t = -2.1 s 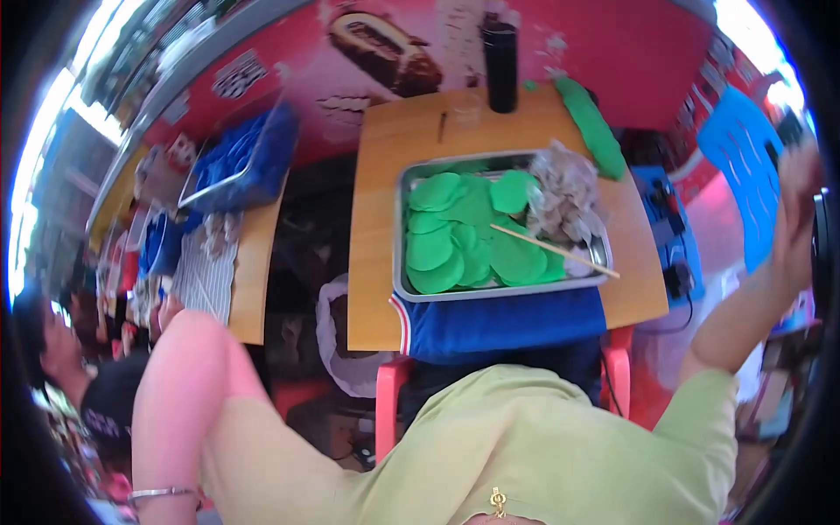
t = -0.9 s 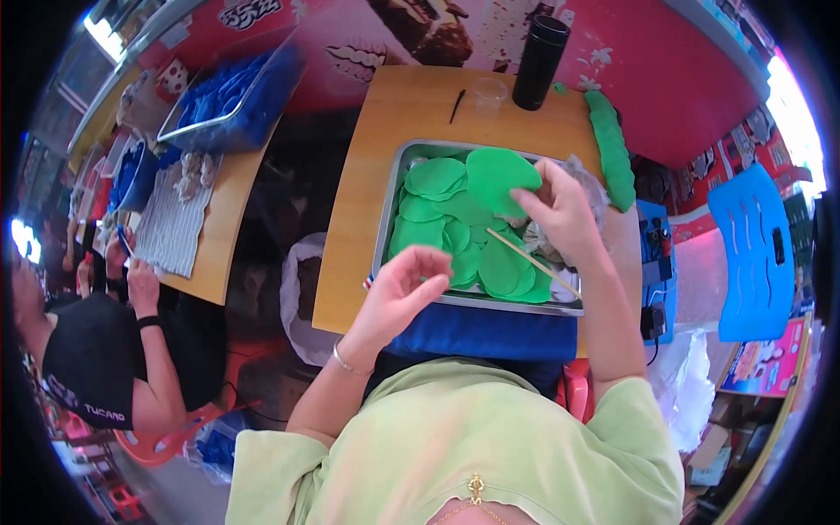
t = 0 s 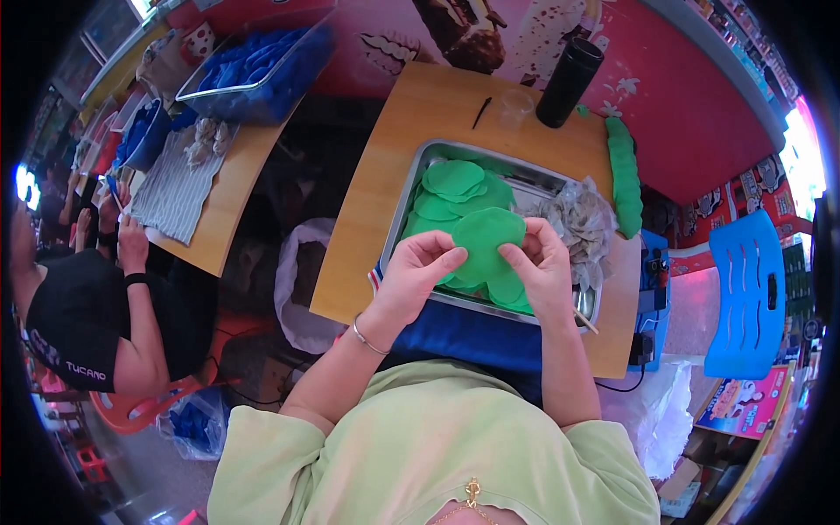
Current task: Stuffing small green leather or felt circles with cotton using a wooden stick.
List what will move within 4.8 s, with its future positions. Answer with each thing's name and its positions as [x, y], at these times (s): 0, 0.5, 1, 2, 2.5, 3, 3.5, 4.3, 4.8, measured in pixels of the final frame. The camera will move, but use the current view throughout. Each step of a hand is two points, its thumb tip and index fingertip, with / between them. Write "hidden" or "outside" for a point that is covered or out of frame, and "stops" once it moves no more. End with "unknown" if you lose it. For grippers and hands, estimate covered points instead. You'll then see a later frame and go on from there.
green fabric circle: [487, 241] [482, 245] [467, 246] [465, 226] [470, 210] [459, 218] [464, 218] [467, 231] [472, 213]
left hand: [464, 248]/[464, 246] [478, 256]/[475, 261] [482, 260]/[478, 257] [483, 249]/[481, 232] [466, 226]/[473, 225] [465, 230]/[460, 225] [466, 229]/[469, 225] [462, 233]/[458, 232] [463, 221]/[467, 215]
right hand: [501, 245]/[509, 229] [472, 274]/[499, 256] [485, 257]/[496, 242] [494, 237]/[494, 233] [489, 231]/[490, 224] [473, 236]/[477, 234] [482, 220]/[488, 212] [480, 233]/[483, 230] [480, 230]/[491, 215]

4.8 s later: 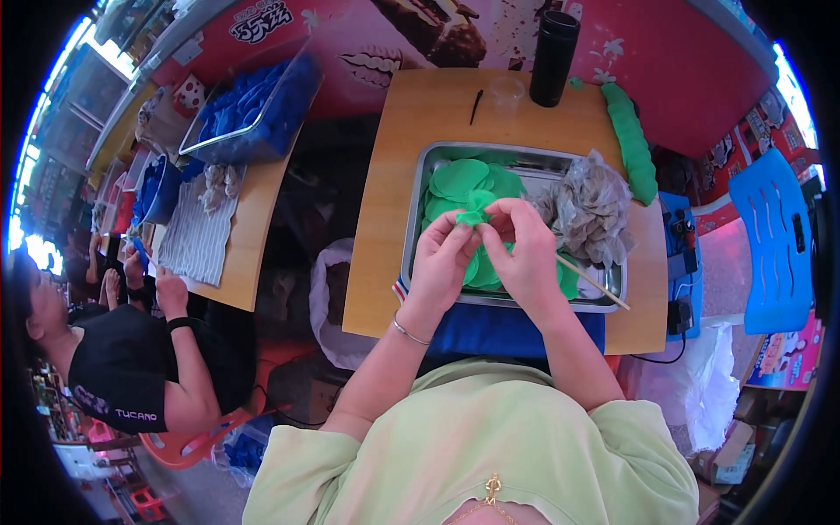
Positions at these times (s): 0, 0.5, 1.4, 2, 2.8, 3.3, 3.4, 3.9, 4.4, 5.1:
green fabric circle: [474, 213] [461, 212] [473, 208] [467, 231] [477, 217] [484, 227] [487, 230] [484, 238] [483, 239] [475, 220]
left hand: [471, 221]/[474, 214] [479, 224]/[473, 228] [475, 222]/[466, 217] [473, 234]/[467, 226] [477, 214]/[464, 205] [472, 218]/[475, 215] [478, 218]/[483, 217] [490, 241]/[489, 240] [467, 225]/[484, 218] [452, 226]/[470, 220]
right hand: [487, 227]/[496, 210] [486, 224]/[485, 208] [494, 221]/[500, 206] [491, 222]/[496, 208] [501, 212]/[510, 201] [499, 218]/[504, 217] [499, 214]/[504, 215] [494, 218]/[500, 219] [495, 219]/[500, 210] [495, 228]/[501, 217]

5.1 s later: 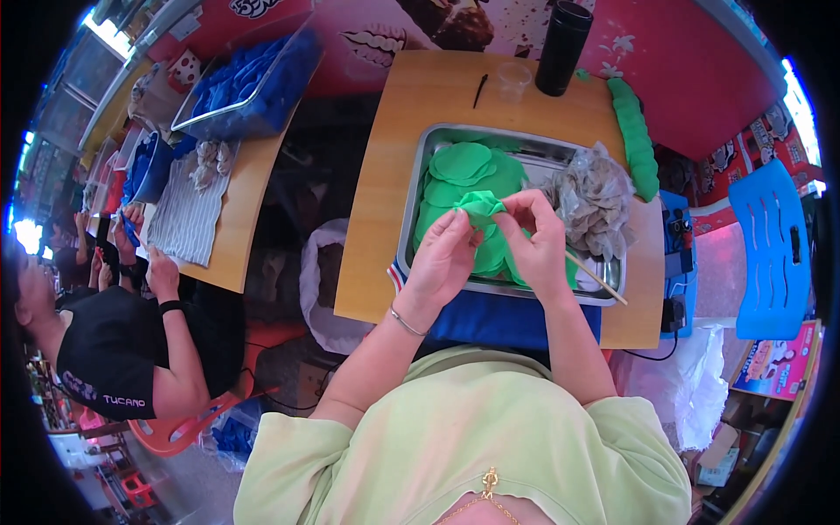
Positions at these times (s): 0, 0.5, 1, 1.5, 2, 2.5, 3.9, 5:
green fabric circle: [479, 206] [473, 205] [478, 225] [466, 224] [476, 207] [471, 219] [460, 219] [467, 241]
left hand: [455, 210]/[474, 205] [459, 201]/[465, 197] [466, 220]/[476, 218] [451, 205]/[465, 200] [474, 217]/[471, 215] [462, 214]/[465, 219] [446, 211]/[457, 198] [459, 261]/[471, 251]
right hand: [500, 215]/[506, 204] [498, 202]/[504, 192] [498, 199]/[499, 202] [494, 200]/[494, 200] [490, 211]/[496, 190] [490, 219]/[493, 216] [481, 225]/[485, 208] [480, 199]/[486, 213]

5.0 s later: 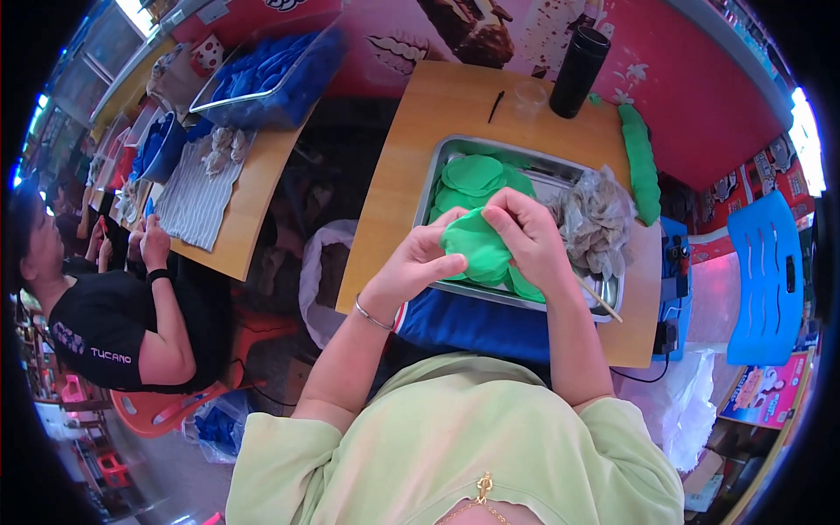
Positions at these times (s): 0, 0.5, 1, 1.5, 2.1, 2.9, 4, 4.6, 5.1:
green fabric circle: [476, 245] [480, 230] [526, 261] [495, 246] [488, 254] [506, 266] [497, 257] [488, 233] [481, 248]
thin wooden stick: [577, 278] [577, 278] [577, 278] [566, 264] [564, 277] [529, 280] [527, 279] [519, 252] [517, 262]
left hand: [468, 263]/[481, 255] [466, 223]/[481, 226] [482, 226]/[502, 208] [479, 233]/[485, 225] [480, 242]/[487, 234] [515, 263]/[518, 264] [483, 239]/[511, 236] [475, 205]/[514, 213] [489, 206]/[526, 234]
right hand: [492, 206]/[496, 221] [498, 242]/[505, 225] [549, 233]/[538, 250] [576, 272]/[581, 264] [595, 295]/[591, 282] [548, 313]/[539, 300] [534, 305]/[522, 296] [541, 283]/[533, 268] [545, 275]/[538, 255]

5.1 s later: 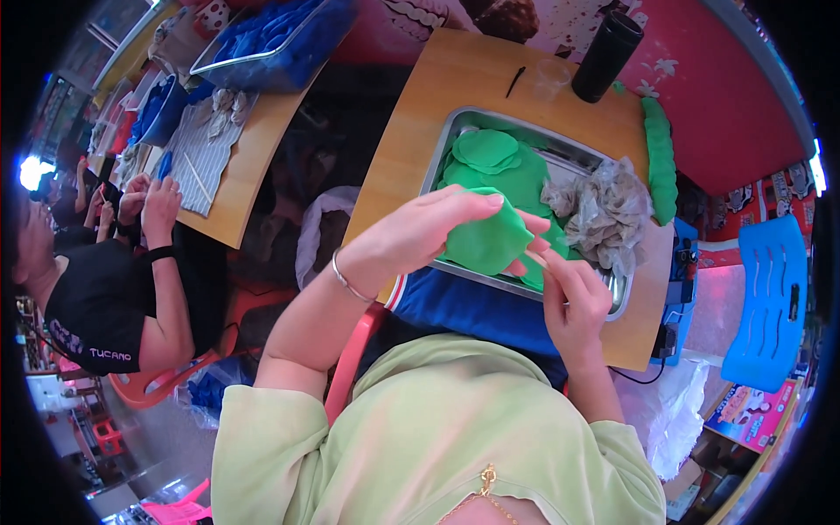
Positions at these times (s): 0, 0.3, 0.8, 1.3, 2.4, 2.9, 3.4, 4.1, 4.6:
green fabric circle: [488, 235] [489, 237] [485, 248] [498, 262] [508, 265] [505, 256] [499, 244] [483, 232] [460, 224]
thin wooden stick: [525, 251] [526, 256] [519, 274] [532, 266] [531, 275] [543, 273] [524, 258] [523, 253] [558, 239]
left hand: [502, 189]/[539, 224] [509, 205]/[545, 217] [514, 207]/[545, 208] [524, 221]/[563, 223] [520, 277]/[526, 248] [485, 236]/[512, 220] [494, 231]/[512, 215] [457, 201]/[487, 201] [450, 169]/[464, 190]
right hand: [553, 267]/[548, 245] [565, 271]/[554, 252] [564, 272]/[554, 256] [567, 268]/[559, 254] [557, 286]/[545, 277] [548, 296]/[534, 288] [543, 281]/[535, 269] [535, 287]/[520, 271] [593, 258]/[589, 243]

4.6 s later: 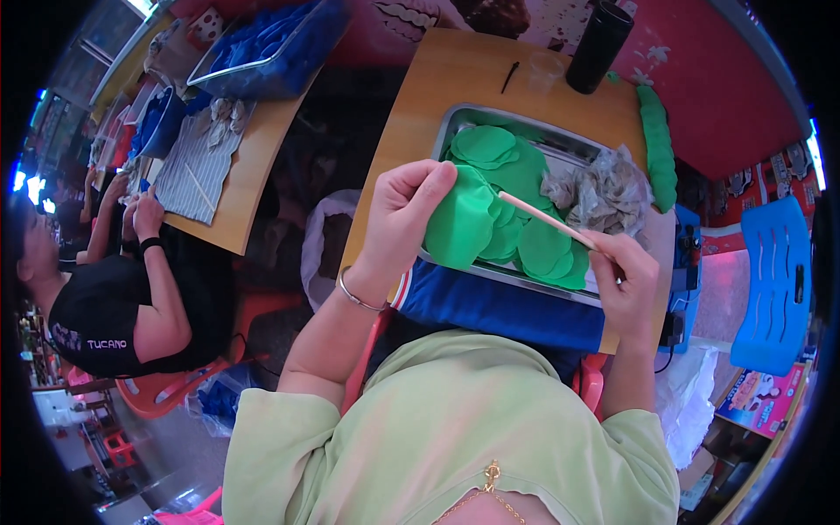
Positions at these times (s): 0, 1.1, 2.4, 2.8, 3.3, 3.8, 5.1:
green fabric circle: [461, 217] [479, 245] [490, 243] [481, 234] stops
thin wooden stick: [559, 227] [522, 255] [575, 255] [588, 272] stops
left hand: [448, 163]/[463, 183] [470, 225]/[496, 206] [499, 213]/[499, 213] [621, 367]/[649, 335] outside outside outside/[675, 518]
right hand: [595, 246]/[591, 231] [545, 273]/[535, 263] [602, 273]/[599, 262] [612, 238]/[610, 227] [620, 192]/[615, 183] [596, 187]/[592, 182] [579, 204]/[581, 196]

